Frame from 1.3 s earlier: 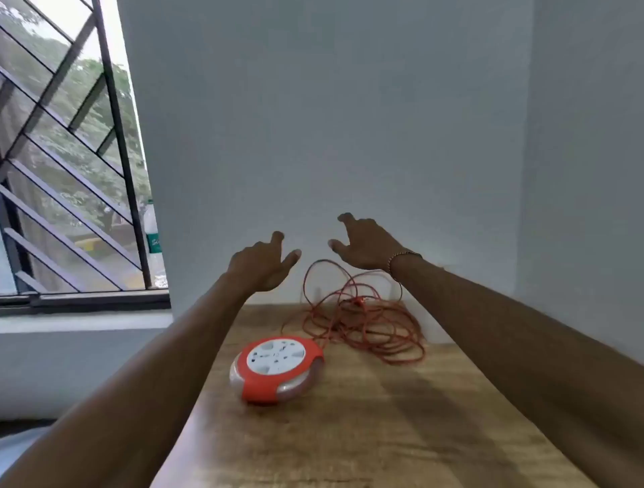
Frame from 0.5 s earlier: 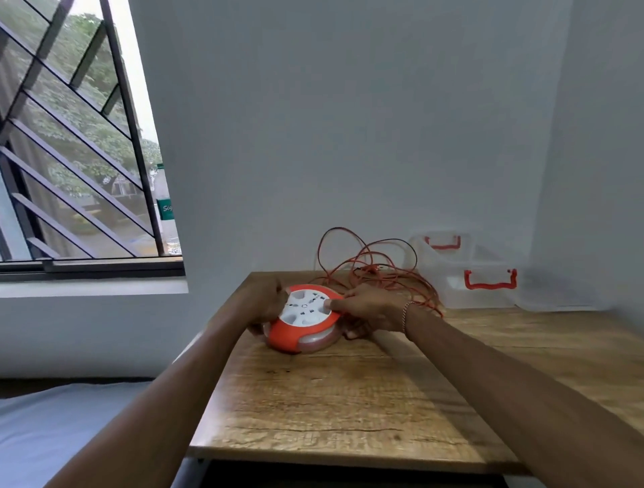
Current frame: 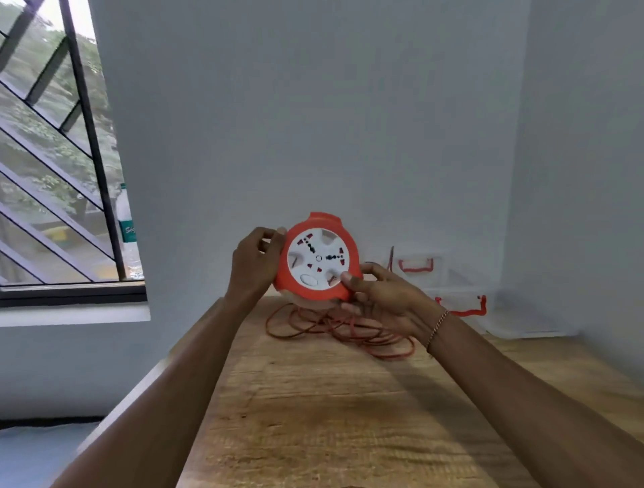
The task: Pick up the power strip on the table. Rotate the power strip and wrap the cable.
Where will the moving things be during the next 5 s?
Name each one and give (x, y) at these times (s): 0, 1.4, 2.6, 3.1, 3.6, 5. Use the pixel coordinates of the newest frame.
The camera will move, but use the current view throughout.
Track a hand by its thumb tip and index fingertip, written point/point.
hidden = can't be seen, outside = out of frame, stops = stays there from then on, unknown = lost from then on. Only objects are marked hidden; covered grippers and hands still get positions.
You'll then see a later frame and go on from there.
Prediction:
round orange and white power strip reel with cable: (318, 259) (363, 221) (359, 212) (353, 200) (354, 202) (358, 208)
left hand: (281, 227)/(284, 237) (326, 188)/(337, 199) (316, 182)/(327, 196) (311, 178)/(316, 190) (310, 181)/(319, 191) (322, 183)/(329, 194)
right hand: (341, 278)/(345, 273) (379, 253)/(353, 230) (394, 199)/(390, 197) (389, 193)/(388, 190) (375, 219)/(351, 208) (377, 236)/(356, 218)

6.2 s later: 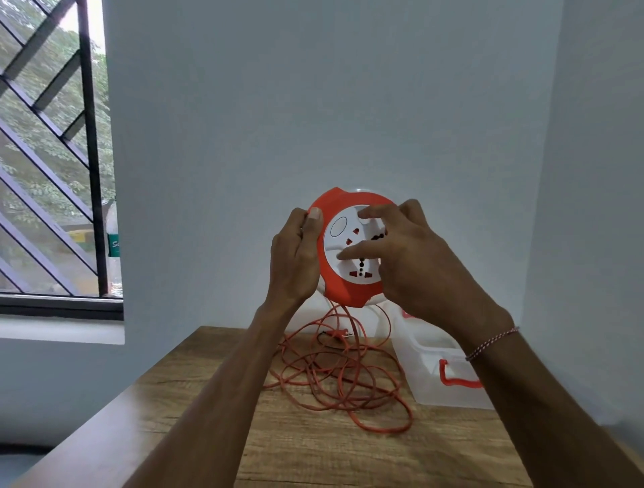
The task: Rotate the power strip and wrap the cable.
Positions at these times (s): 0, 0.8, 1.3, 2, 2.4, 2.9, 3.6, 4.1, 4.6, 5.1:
right hand: (375, 283)/(349, 252) (346, 248)/(362, 217) (368, 290)/(343, 250) (372, 253)/(360, 235) (369, 282)/(344, 243) (354, 244)/(364, 216) (359, 270)/(354, 226) (378, 281)/(356, 256) (360, 271)/(352, 227) (373, 278)/(360, 258)

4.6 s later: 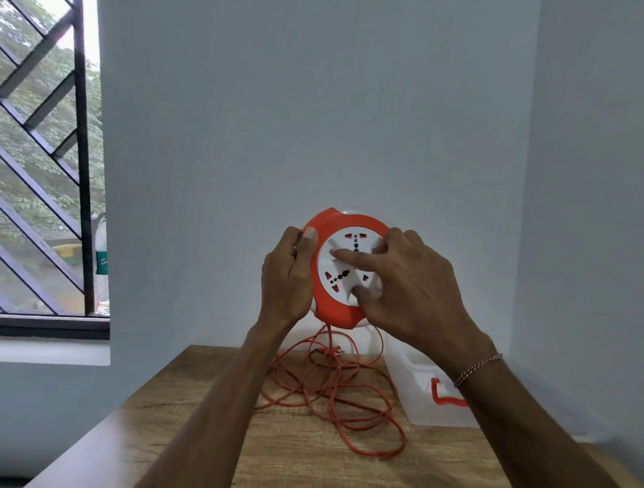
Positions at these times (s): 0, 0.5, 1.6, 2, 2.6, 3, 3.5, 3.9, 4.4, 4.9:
right hand: (350, 290)/(342, 247) (363, 298)/(349, 277) (362, 310)/(337, 275) (338, 282)/(351, 236) (362, 314)/(336, 277) (341, 284)/(353, 239) (367, 300)/(350, 274) (357, 307)/(338, 261) (343, 270)/(354, 237) (363, 312)/(340, 268)

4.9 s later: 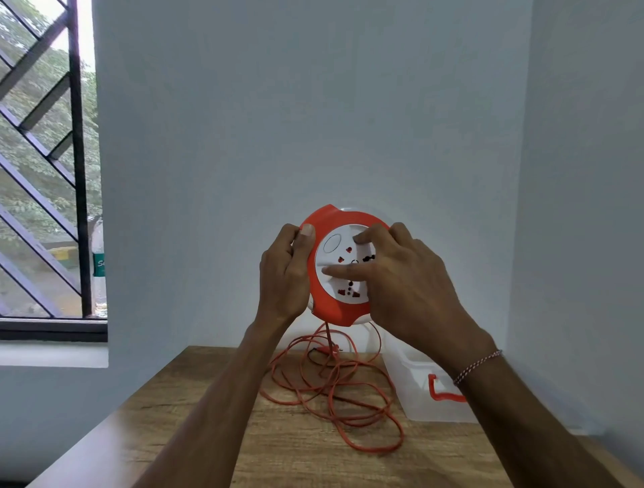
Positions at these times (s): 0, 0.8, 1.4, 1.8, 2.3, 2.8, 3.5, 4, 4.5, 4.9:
right hand: (360, 309)/(337, 266) (364, 301)/(334, 279) (361, 294)/(341, 257) (344, 274)/(355, 241) (367, 305)/(337, 266) (349, 268)/(355, 243) (357, 307)/(339, 261) (342, 272)/(350, 239) (360, 313)/(336, 270) (339, 265)/(355, 230)

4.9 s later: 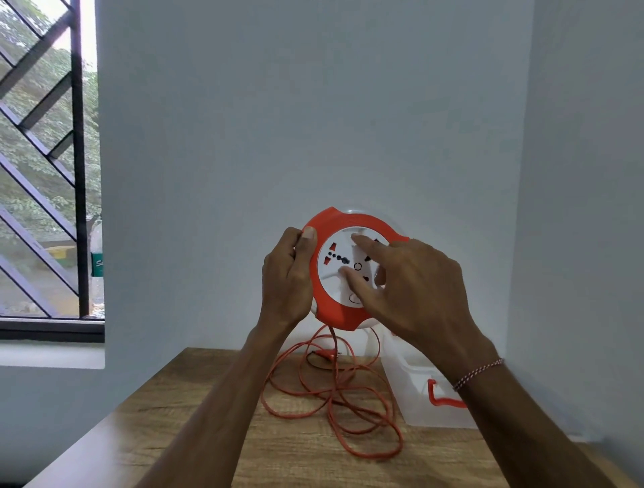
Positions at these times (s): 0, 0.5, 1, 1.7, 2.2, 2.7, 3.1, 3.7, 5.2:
right hand: (340, 270)/(357, 234) (359, 320)/(336, 276) (333, 277)/(356, 234) (360, 315)/(340, 268) (348, 275)/(356, 246) (360, 313)/(341, 265) (340, 273)/(356, 242) (357, 313)/(341, 264) (334, 277)/(355, 234)

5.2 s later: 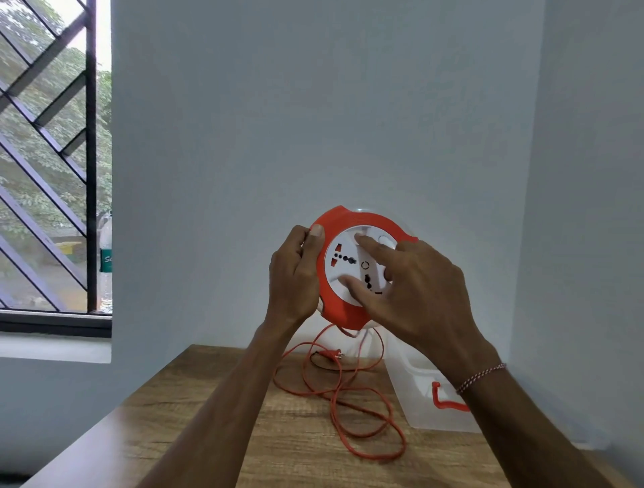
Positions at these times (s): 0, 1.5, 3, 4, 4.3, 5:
right hand: (343, 277)/(363, 235) (370, 320)/(346, 278) (344, 275)/(369, 232) (343, 280)/(364, 234) (347, 276)/(362, 242) (352, 289)/(355, 240)

